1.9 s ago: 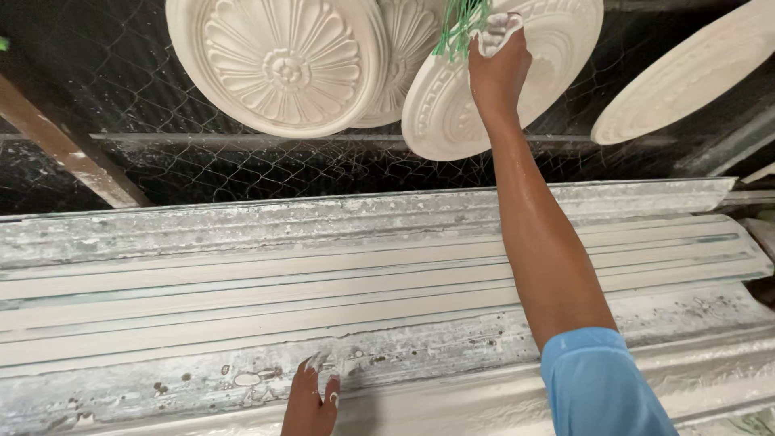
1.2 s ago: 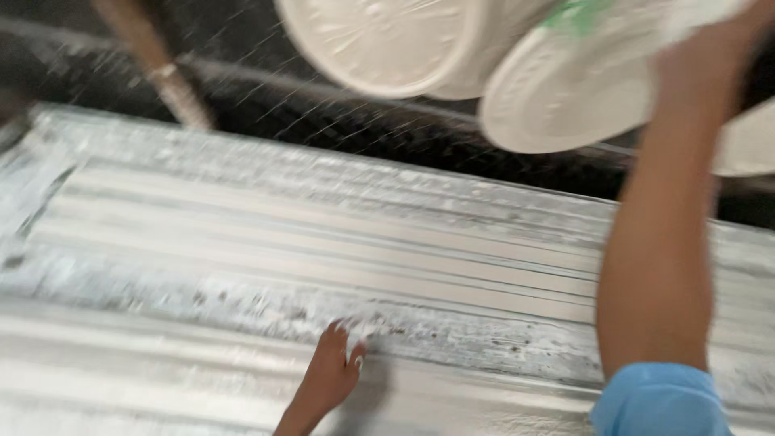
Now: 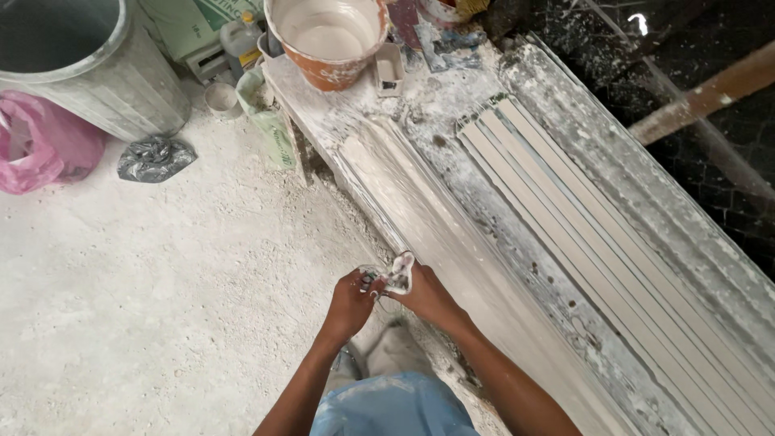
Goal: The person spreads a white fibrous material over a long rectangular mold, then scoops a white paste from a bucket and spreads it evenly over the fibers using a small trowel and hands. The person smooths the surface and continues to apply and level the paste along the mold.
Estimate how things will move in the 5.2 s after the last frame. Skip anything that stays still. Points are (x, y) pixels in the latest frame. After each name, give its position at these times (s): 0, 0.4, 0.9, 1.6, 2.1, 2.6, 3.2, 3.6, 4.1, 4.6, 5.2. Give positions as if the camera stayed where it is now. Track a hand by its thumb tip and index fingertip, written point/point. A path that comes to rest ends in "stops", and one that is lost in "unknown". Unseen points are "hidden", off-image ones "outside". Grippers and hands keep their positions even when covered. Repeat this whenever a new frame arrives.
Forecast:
small plaster-coated fibre strand: (386, 277) (364, 215) (378, 179) (446, 311) (430, 322) (413, 252) (424, 229) (425, 225) (434, 238) (431, 240) (438, 245)
left hand: (382, 280)/(378, 283) (360, 206)/(358, 201) (377, 173)/(380, 169) (451, 315)/(448, 316) (442, 321)/(438, 323) (412, 253)/(413, 245) (421, 230)/(424, 224) (419, 226)/(416, 220) (416, 228)/(410, 221) (409, 232)/(406, 226) (396, 268)/(394, 266)
right hand: (382, 291)/(395, 267) (372, 229)/(372, 219) (374, 192)/(383, 189) (434, 323)/(440, 323) (414, 333)/(422, 330) (393, 267)/(408, 259) (411, 248)/(419, 234) (412, 241)/(424, 231) (441, 252)/(446, 247) (440, 254)/(450, 255) (432, 249)/(441, 250)

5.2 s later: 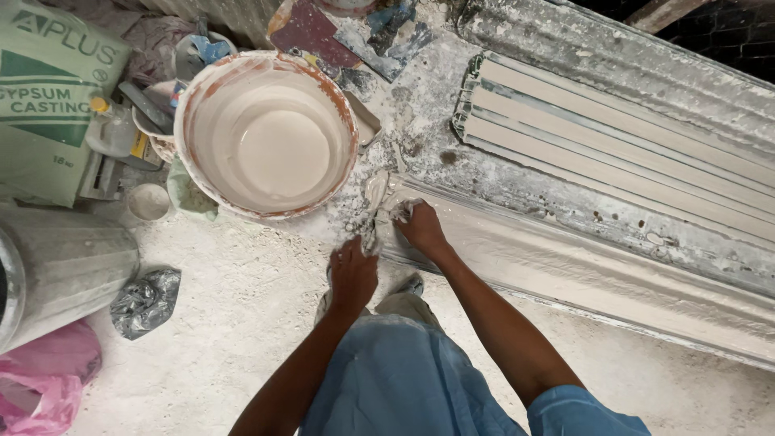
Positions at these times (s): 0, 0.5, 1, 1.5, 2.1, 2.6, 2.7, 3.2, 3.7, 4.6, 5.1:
left hand: (374, 263)/(372, 262) (397, 251)/(390, 242) (396, 242)/(383, 237) (416, 246)/(406, 234) (396, 238)/(385, 232) (393, 240)/(382, 233) (392, 239)/(381, 237) (389, 250)/(378, 247) (384, 244)/(374, 242) (389, 247)/(380, 243) (388, 247)/(381, 235)
right hand: (395, 220)/(403, 213) (400, 220)/(412, 218) (448, 241)/(455, 236) (423, 216)/(421, 207) (392, 192)/(402, 189) (405, 214)/(399, 196) (404, 219)/(400, 197) (402, 221)/(390, 203) (396, 221)/(388, 199) (408, 213)/(403, 188) (420, 179)/(414, 181)

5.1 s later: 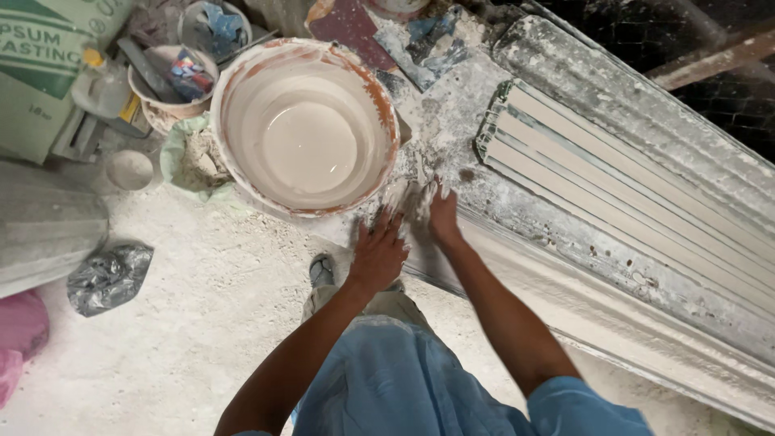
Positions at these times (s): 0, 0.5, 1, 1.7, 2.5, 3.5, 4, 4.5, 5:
orange bucket of white plaster: (305, 127) (305, 127) (305, 127) (305, 127) (305, 127) (275, 148) (267, 145) (283, 151) (284, 151)
left hand: (407, 249)/(399, 237) (422, 259)/(410, 253) (383, 265)/(375, 264) (403, 244)/(391, 235) (268, 240)/(259, 216) (215, 142)/(206, 141) (210, 141)/(205, 141) (225, 145)/(219, 142) (226, 144)/(223, 144)
right hand: (439, 186)/(430, 187) (443, 244)/(444, 228) (407, 251)/(411, 222) (455, 274)/(459, 245) (379, 164)/(374, 142) (299, 198)/(302, 189) (288, 190)/(296, 183) (329, 136)/(343, 134) (300, 187)/(314, 184)

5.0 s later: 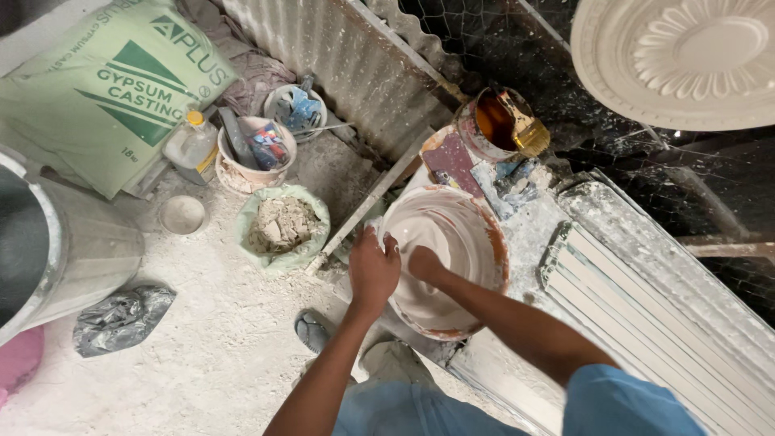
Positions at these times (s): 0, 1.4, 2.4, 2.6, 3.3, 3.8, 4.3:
orange bucket of white plaster: (442, 263) (430, 270) (438, 278) (435, 275) (435, 284) (427, 266) (466, 300)
left hand: (389, 238)/(379, 232) (373, 243)/(361, 238) (381, 248)/(371, 243) (379, 247)/(372, 248) (376, 246)/(362, 246) (362, 233)/(332, 232) (404, 266)/(386, 260)
right hand: (399, 269)/(406, 267) (383, 252)/(395, 254) (411, 231)/(428, 239) (435, 268)/(453, 278) (424, 243)/(423, 248) (487, 260)/(489, 265) (493, 278)/(491, 281)

